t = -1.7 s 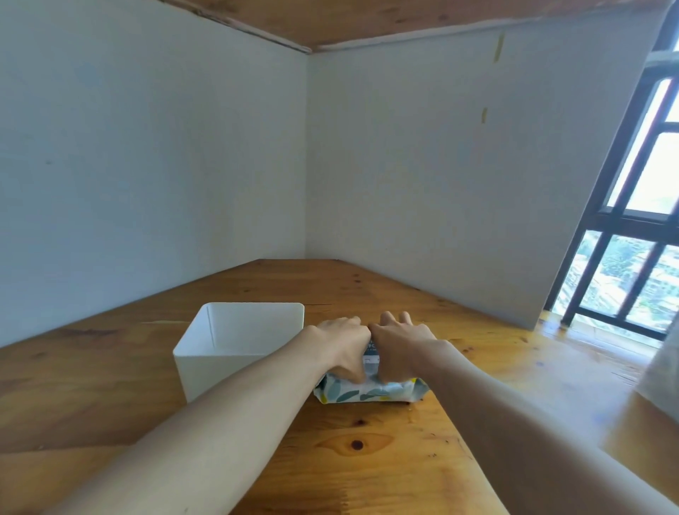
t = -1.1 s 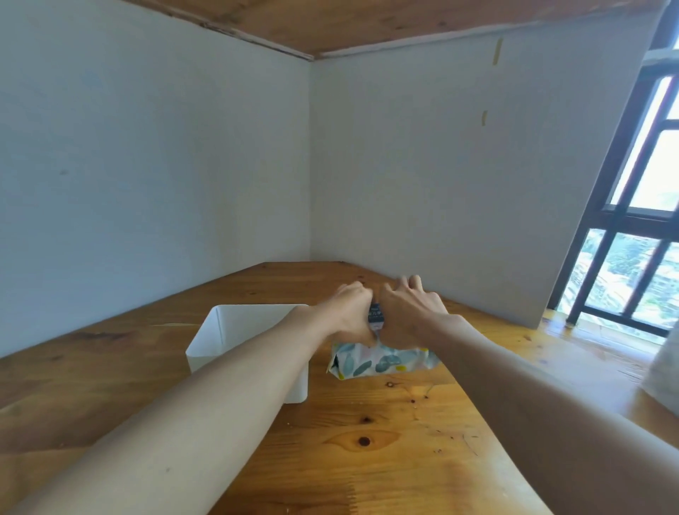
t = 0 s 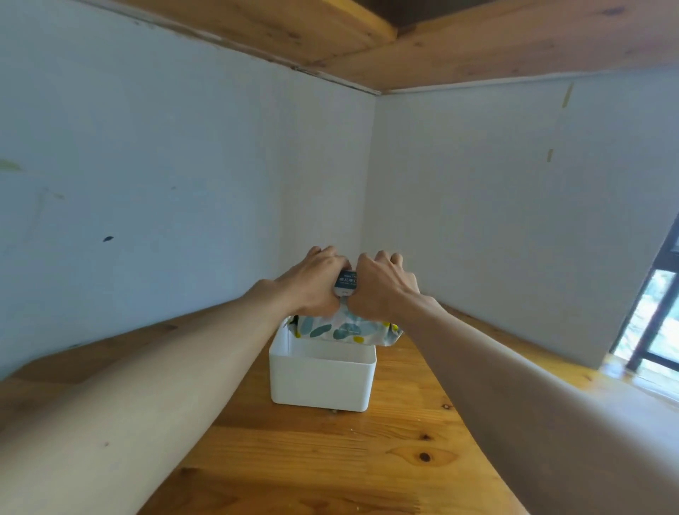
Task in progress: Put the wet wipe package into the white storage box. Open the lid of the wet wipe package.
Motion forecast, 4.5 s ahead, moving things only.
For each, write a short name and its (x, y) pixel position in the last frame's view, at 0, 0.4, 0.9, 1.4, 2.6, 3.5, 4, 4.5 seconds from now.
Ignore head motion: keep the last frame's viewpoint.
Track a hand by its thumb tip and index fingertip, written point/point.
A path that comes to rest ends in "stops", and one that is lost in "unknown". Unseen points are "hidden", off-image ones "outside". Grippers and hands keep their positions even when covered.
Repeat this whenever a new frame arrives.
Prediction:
leaf-patterned wet wipe package: (344, 313) (327, 333) (325, 341) (324, 353) (336, 360) stops
left hand: (334, 293)/(346, 277) (316, 316)/(329, 300) (313, 329)/(321, 322) (310, 355)/(321, 342) (323, 364)/(338, 354) (332, 364)/(337, 341) (337, 350)/(333, 322) (330, 348)/(325, 349)
right hand: (352, 293)/(362, 271) (334, 315)/(341, 291) (340, 333)/(336, 321) (335, 362)/(327, 340) (348, 367)/(340, 358) (326, 364)/(331, 362) (331, 332)/(338, 350) (350, 317)/(352, 308)

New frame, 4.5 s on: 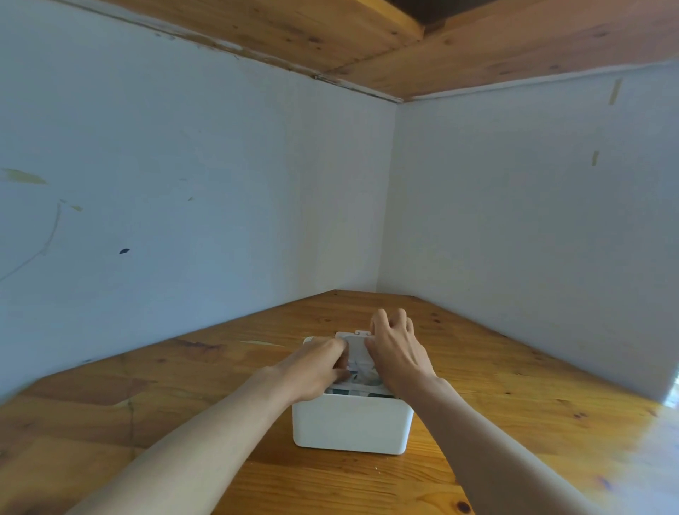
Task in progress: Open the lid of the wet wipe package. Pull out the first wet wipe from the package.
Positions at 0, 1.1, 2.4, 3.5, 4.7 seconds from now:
white wet wipe: hidden hidden (355, 381) (364, 350) (356, 353)
left hand: (351, 371)/(347, 373) (353, 370)/(368, 365) (351, 376)/(361, 376) (360, 339)/(359, 351) (338, 333)/(347, 344)
right hand: (374, 337)/(376, 327) (366, 349)/(365, 353) (360, 369)/(364, 364) (362, 352)/(369, 341) (377, 352)/(368, 336)

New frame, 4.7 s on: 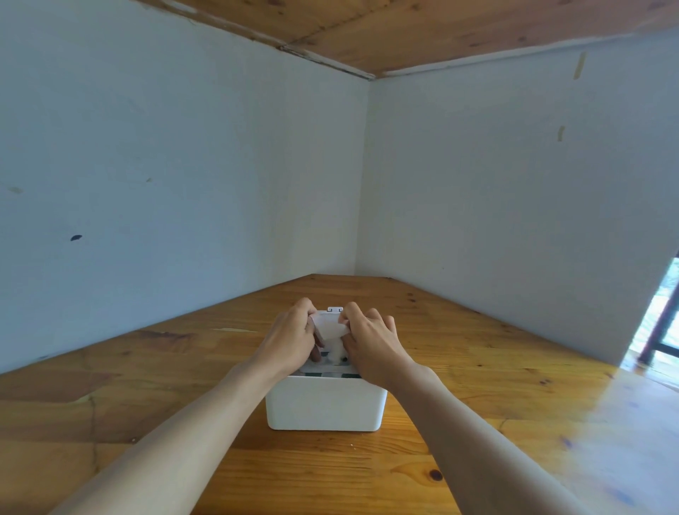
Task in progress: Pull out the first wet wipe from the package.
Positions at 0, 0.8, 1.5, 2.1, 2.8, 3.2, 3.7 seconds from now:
left hand: (311, 313)/(320, 325) (330, 339)/(328, 322) (325, 318)/(320, 307) (308, 312)/(314, 314) (311, 312)/(317, 324) (305, 311)/(311, 312) (290, 297)/(298, 293)
right hand: (351, 331)/(341, 316) (350, 315)/(349, 330) (364, 339)/(356, 324) (364, 339)/(356, 320) (362, 331)/(354, 323) (370, 329)/(362, 317) (367, 321)/(368, 315)

